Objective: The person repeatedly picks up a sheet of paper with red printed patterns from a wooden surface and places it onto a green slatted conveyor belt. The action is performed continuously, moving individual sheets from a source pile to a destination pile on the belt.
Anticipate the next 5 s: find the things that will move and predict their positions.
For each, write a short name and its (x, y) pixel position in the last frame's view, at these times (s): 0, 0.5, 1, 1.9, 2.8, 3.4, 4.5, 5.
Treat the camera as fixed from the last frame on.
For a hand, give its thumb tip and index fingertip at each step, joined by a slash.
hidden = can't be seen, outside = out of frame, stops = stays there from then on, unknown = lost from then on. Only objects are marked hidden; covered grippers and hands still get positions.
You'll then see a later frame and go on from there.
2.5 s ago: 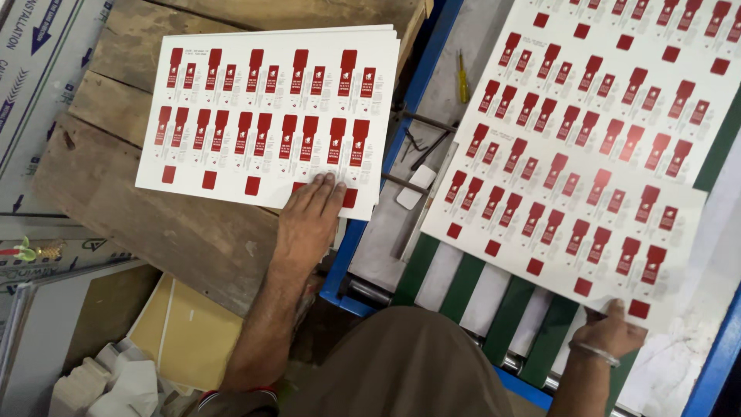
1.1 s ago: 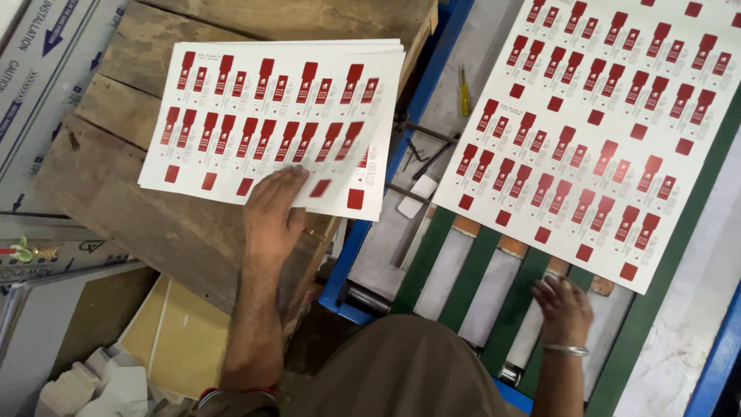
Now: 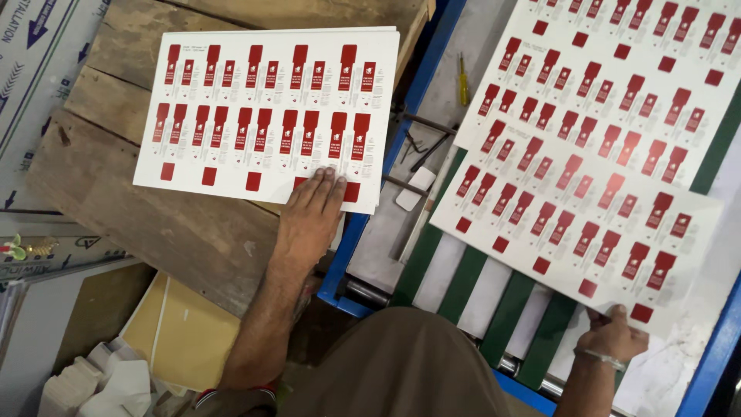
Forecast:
white sheet with red printed patterns: (575, 220) (553, 221) (551, 200) (555, 171) stops
white sheet with red printed patterns: (265, 118) (265, 118) (265, 118) (251, 128) (558, 214) (559, 214) (593, 166) (590, 132)
white sheet with red printed patterns: hidden hidden hidden hidden (247, 124) (247, 124) (255, 134) (257, 136)
left hand: (340, 207)/(341, 179) (336, 212)/(343, 184) (332, 214)/(336, 187) (308, 215)/(308, 184) (318, 223)/(302, 189) (309, 214)/(309, 194) (304, 225)/(308, 196) (304, 224)/(308, 197)
right hand: (621, 306)/(628, 313) (602, 306)/(610, 297) (611, 286)/(601, 282) (502, 322)/(499, 313) (598, 281)/(617, 265) (588, 282)/(600, 274) (611, 241)/(616, 228) (618, 206)/(612, 201)

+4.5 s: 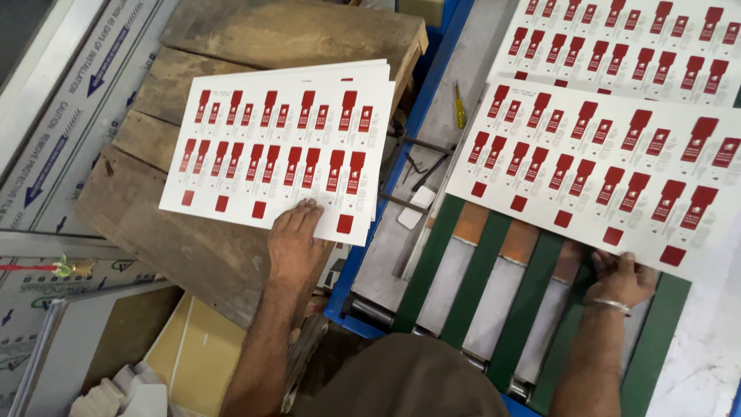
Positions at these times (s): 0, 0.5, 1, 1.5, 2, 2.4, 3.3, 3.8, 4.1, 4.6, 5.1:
white sheet with red printed patterns: (593, 174) (589, 141) (592, 77) (592, 77) (592, 77) (592, 77) (592, 77) hidden hidden hidden hidden
white sheet with red printed patterns: (276, 155) (277, 156) (368, 162) (579, 189) (566, 186) (571, 96) stops
white sheet with red printed patterns: hidden hidden (279, 146) (279, 146) (279, 146) (272, 146) (561, 206) (542, 221) (542, 209) (555, 101) (555, 101)
white sheet with red printed patterns: hidden hidden hidden hidden hidden hidden (278, 144) (278, 144) (278, 144) (279, 143) (392, 174)
left hand: (316, 235)/(319, 208) (316, 235)/(319, 209) (415, 251)/(423, 226) (341, 224)/(343, 199) (340, 230)/(345, 206) (301, 223)/(307, 196) (342, 222)/(343, 196) (343, 226)/(344, 204) (344, 228)/(345, 206) (309, 217)/(313, 191) (436, 277)/(434, 241)
right hand: (629, 253)/(633, 239) (635, 218)/(629, 213) (455, 253)/(450, 230) (628, 271)/(639, 264) (619, 268)/(626, 261) (598, 265)/(591, 262) (629, 291)/(646, 274) (607, 309)/(614, 298) (612, 295)/(614, 287) (585, 291)/(582, 287) (472, 259)/(477, 238)

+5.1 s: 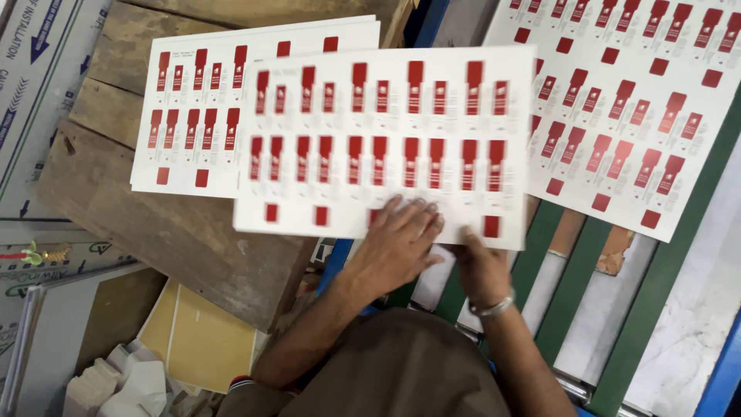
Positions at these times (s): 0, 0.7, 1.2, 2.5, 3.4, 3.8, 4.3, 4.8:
white sheet with red printed patterns: (384, 145) (568, 209) (556, 198) (581, 42) stops
white sheet with red printed patterns: (208, 110) (208, 110) (208, 110) (253, 108) (577, 180) (570, 187) (549, 169) (556, 142)
left hand: (434, 254)/(432, 216) (327, 200)/(333, 173) (326, 205)/(333, 176) (305, 195)/(311, 165) (339, 196)/(340, 165) (334, 198)/(341, 172) (332, 201)/(337, 172) (322, 203)/(325, 170)
right hand: (472, 233)/(476, 210) (617, 295)/(636, 278) (619, 277)/(627, 263) (589, 232)/(587, 230) (638, 269)/(654, 249) (627, 283)/(638, 266) (637, 259)/(627, 256) (581, 288)/(580, 282)

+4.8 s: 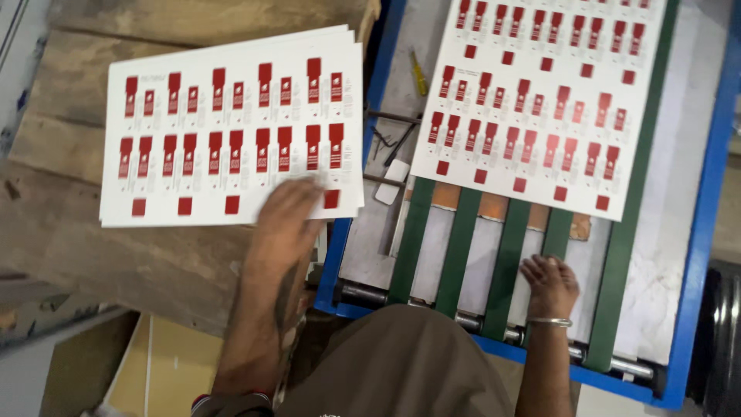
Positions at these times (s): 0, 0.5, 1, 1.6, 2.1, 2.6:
white sheet with red printed patterns: (229, 133) (382, 155) (539, 182) (525, 183) (531, 145) (531, 145)
white sheet with red printed patterns: hidden (226, 147) (226, 147) (226, 147) (226, 147) (248, 131)
left hand: (315, 215)/(315, 182) (438, 260)/(444, 222) (322, 214)/(323, 188) (325, 214)/(327, 192) (329, 223)/(326, 190) (304, 210)/(306, 180)
right hand: (552, 261)/(551, 256) (463, 238)/(465, 213) (588, 241)/(604, 222) (572, 242)/(580, 232) (581, 235)/(572, 232) (541, 222)/(536, 217)

